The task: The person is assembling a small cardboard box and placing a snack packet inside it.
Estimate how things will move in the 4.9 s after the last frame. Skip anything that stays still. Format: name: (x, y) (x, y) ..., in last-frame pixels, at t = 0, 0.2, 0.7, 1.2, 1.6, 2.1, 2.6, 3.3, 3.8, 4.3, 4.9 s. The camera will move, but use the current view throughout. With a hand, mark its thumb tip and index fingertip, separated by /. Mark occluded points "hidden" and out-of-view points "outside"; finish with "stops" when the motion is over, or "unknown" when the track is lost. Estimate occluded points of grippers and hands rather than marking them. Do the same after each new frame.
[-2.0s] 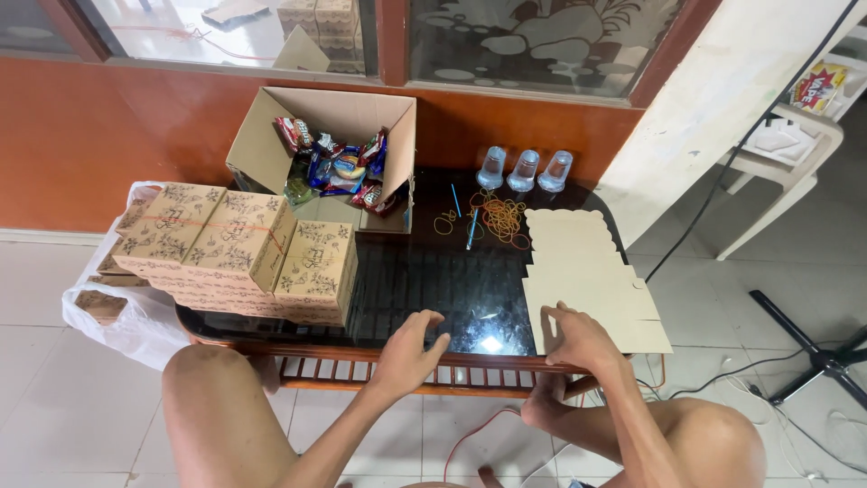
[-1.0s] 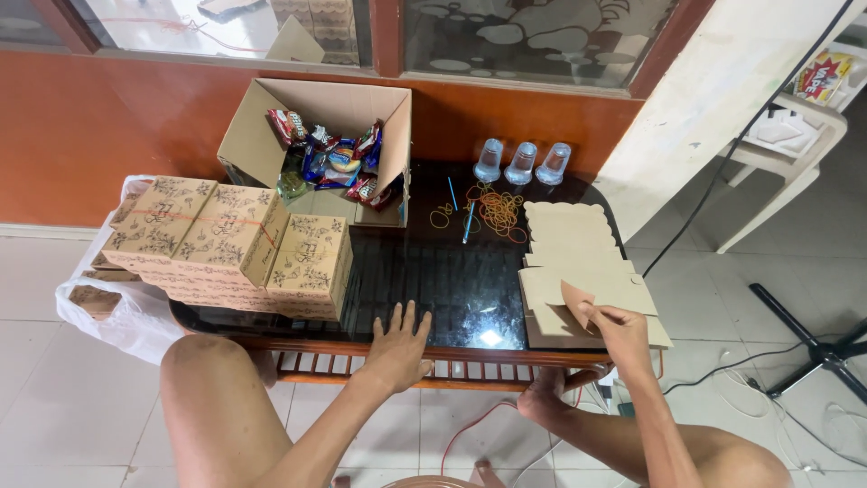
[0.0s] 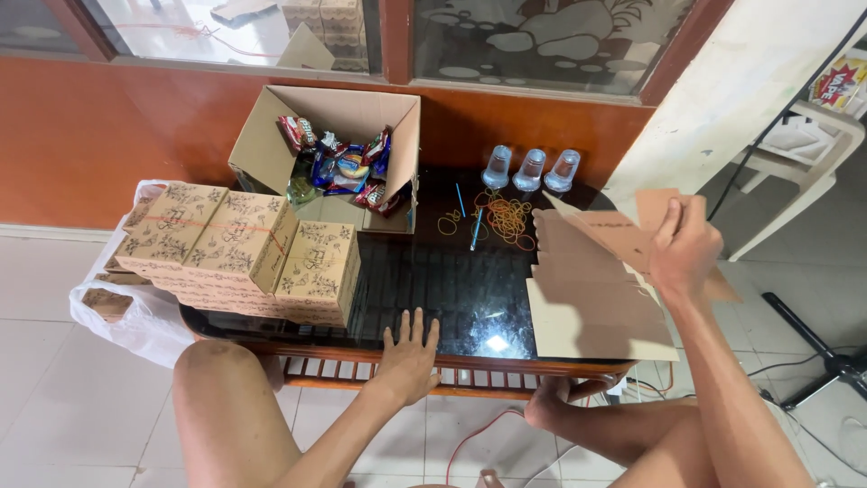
flat scalloped cardboard box blank: (634, 241) (635, 202) (475, 299) (477, 294) (465, 291) stops
left hand: (441, 376)/(436, 321) (441, 376)/(436, 321) (397, 332)/(410, 275) (400, 351)/(423, 341) (389, 351)/(405, 322) (414, 310)/(409, 276) (460, 369)/(445, 319) (452, 383)/(443, 327) (448, 358)/(440, 313) (397, 330)/(403, 295) (388, 327)/(397, 325)
right hand: (681, 204)/(674, 216) (679, 191)/(665, 195) (425, 334)/(428, 344) (424, 363)/(428, 357) (478, 367)/(463, 345) (461, 340)/(456, 336) (461, 317)/(463, 303) (418, 313)/(434, 289) (451, 301)/(458, 282) (437, 330)/(439, 310) (417, 352)/(430, 345)

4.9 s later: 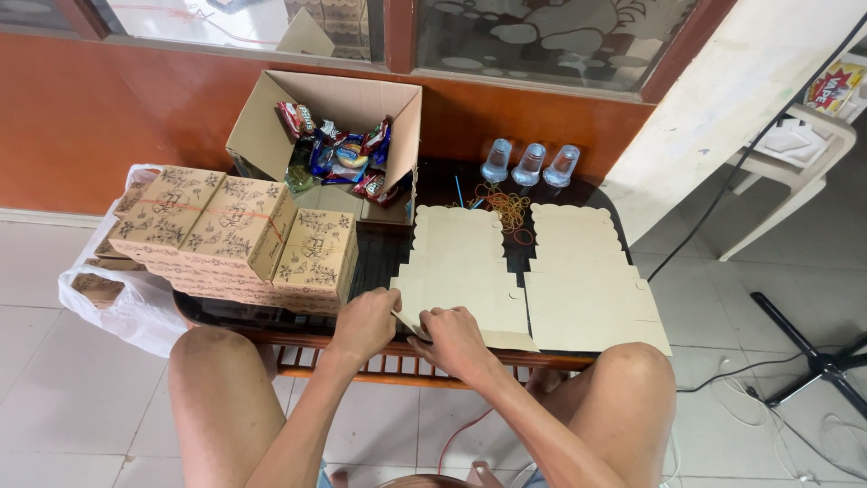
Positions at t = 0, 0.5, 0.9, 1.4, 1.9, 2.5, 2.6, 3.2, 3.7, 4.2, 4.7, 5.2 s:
flat scalloped cardboard box blank: (459, 277) (460, 277) (454, 284) (455, 292) (453, 288) (453, 281) (451, 285) (454, 285) (453, 285) (450, 287) (441, 287) (448, 310)
left hand: (385, 316)/(394, 314) (392, 312)/(405, 304) (388, 294)/(402, 286) (417, 276)/(412, 282) (378, 251)/(406, 276) (432, 294)/(412, 258) (452, 325)/(437, 285) (444, 346)/(441, 304) (456, 349)/(439, 303) (461, 386)/(456, 331) (468, 383)/(457, 349) (433, 320)/(436, 302)
right hand: (414, 341)/(427, 335) (419, 348)/(428, 335) (426, 358)/(419, 343) (481, 348)/(487, 355) (499, 317)/(489, 302) (473, 262)/(470, 230) (459, 275)/(457, 246) (399, 306)/(412, 280) (449, 278)/(467, 252) (478, 259)/(468, 250) (484, 315)/(486, 318) (472, 390)/(465, 387)

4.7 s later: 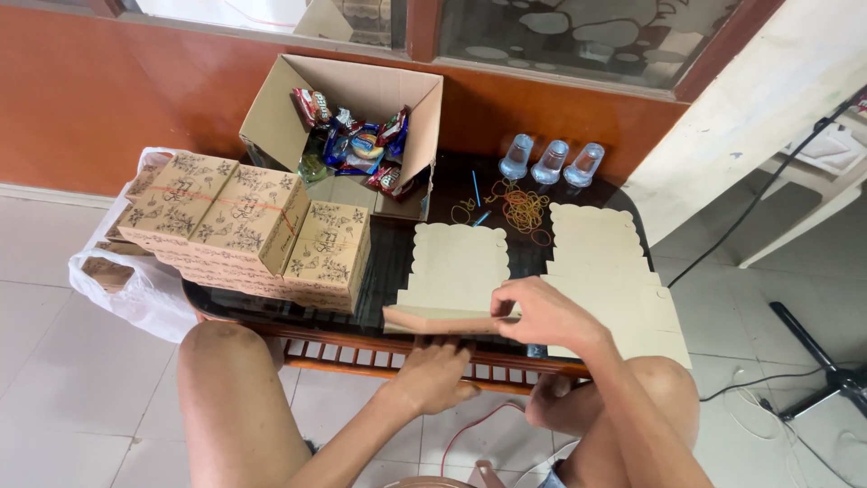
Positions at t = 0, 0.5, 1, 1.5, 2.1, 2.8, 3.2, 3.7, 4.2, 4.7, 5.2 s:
flat scalloped cardboard box blank: (455, 290) (461, 315) (454, 344) (459, 343) (460, 347) (460, 348) (460, 346) (465, 328) (469, 338) stops
left hand: (479, 390)/(468, 354) (445, 323)/(449, 305) (452, 351)/(454, 317) (468, 349)/(462, 315) (471, 354)/(457, 327) (471, 358)/(465, 318) (472, 357)/(465, 317) (471, 344)/(458, 311) (456, 350)/(451, 324) (446, 322)/(451, 299) (447, 325)/(447, 298)
right hand: (499, 322)/(501, 326) (483, 399)/(477, 395) (447, 350)/(455, 329) (466, 278)/(474, 248) (447, 292)/(432, 269) (478, 296)/(477, 268) (482, 278)/(477, 264) (491, 241)/(485, 238) (484, 299)/(483, 301) (485, 340)/(472, 321) (464, 331)/(457, 291)

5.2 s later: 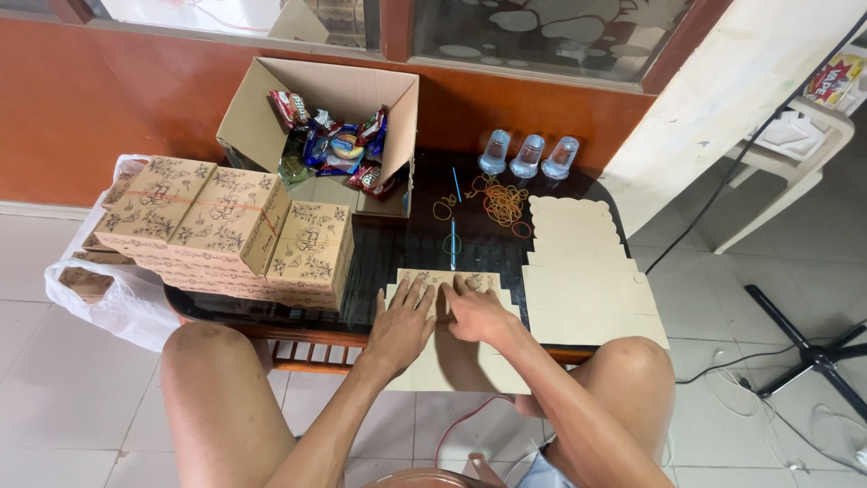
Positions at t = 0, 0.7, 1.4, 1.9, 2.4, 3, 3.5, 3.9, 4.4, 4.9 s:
flat scalloped cardboard box blank: (454, 331) (452, 332) (439, 310) (463, 281) (463, 287) (468, 282) (467, 287) (466, 285) (477, 280) (470, 272)
left hand: (434, 317)/(433, 291) (446, 321)/(448, 305) (459, 384)/(467, 345) (418, 329)/(429, 321) (391, 309)/(405, 302) (410, 317)/(408, 315) (407, 306)/(403, 307) (407, 307)/(406, 305) (422, 326)/(426, 311) (435, 336)/(436, 331)
right hand: (451, 323)/(443, 284) (476, 331)/(445, 277) (466, 265)/(467, 259) (527, 246)/(531, 258) (493, 298)/(496, 262) (442, 369)/(436, 317) (427, 348)/(430, 323) (439, 337)/(437, 324) (471, 320)/(460, 307) (483, 308)/(477, 303)

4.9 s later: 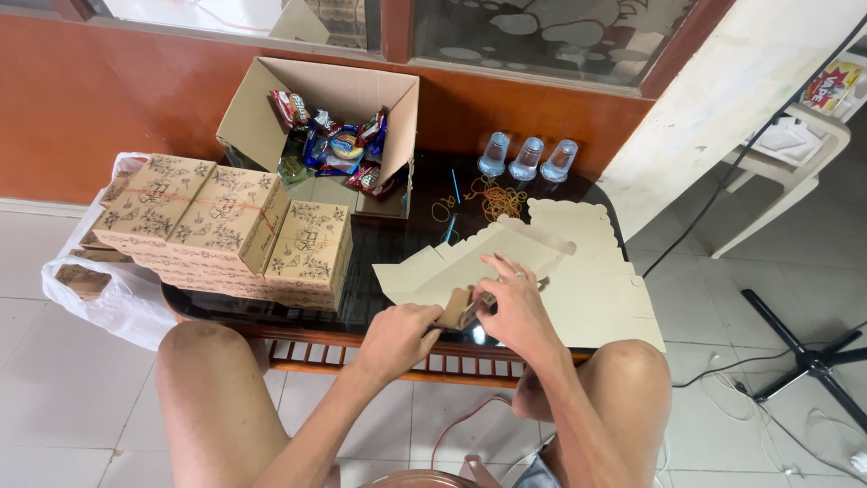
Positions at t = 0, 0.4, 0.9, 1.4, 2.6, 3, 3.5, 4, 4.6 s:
flat scalloped cardboard box blank: (469, 271) (478, 264) (451, 253) (455, 267) (465, 276) (468, 270) (466, 268) stops
left hand: (433, 334)/(435, 330) (437, 332)/(453, 303) (436, 324)/(466, 285) (434, 330)/(442, 315) (404, 300)/(395, 278) (409, 304)/(388, 294) (412, 294)/(414, 297) (423, 299)/(423, 302) (422, 298)/(421, 301)
right hand: (481, 307)/(476, 302) (526, 284)/(512, 278) (490, 285)/(486, 279) (485, 296)/(470, 272) (432, 323)/(439, 330) (440, 304)/(448, 318) (436, 296)/(446, 292) (428, 305)/(436, 296) (427, 300)/(425, 297)

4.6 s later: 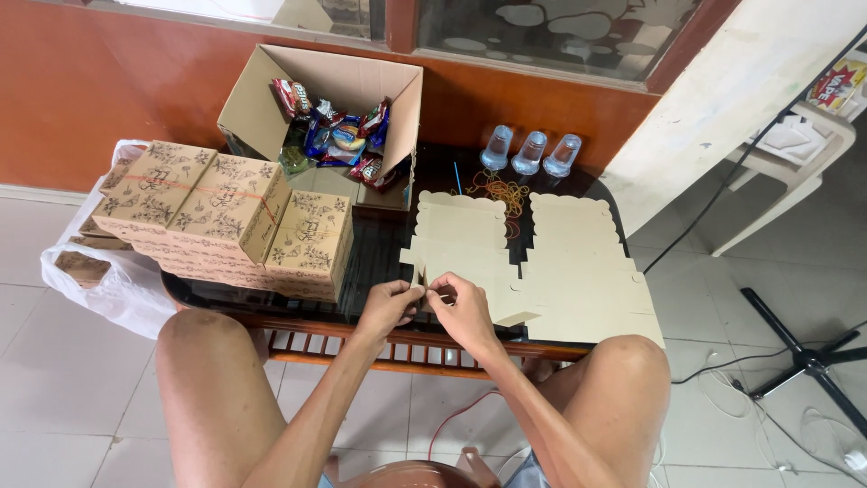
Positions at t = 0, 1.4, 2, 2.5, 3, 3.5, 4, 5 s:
left hand: (423, 293)/(421, 296) (421, 292)/(423, 291) (422, 293)/(424, 292) (423, 293)/(425, 291) (424, 294)/(425, 291) (422, 295)/(426, 292) (416, 294)/(427, 289) (403, 294)/(400, 277)
right hand: (428, 294)/(426, 291) (434, 293)/(427, 286) (438, 297)/(430, 291) (435, 298)/(431, 290) (435, 298)/(430, 292) (436, 288)/(432, 294) (427, 293)/(434, 307) (481, 325)/(464, 313)

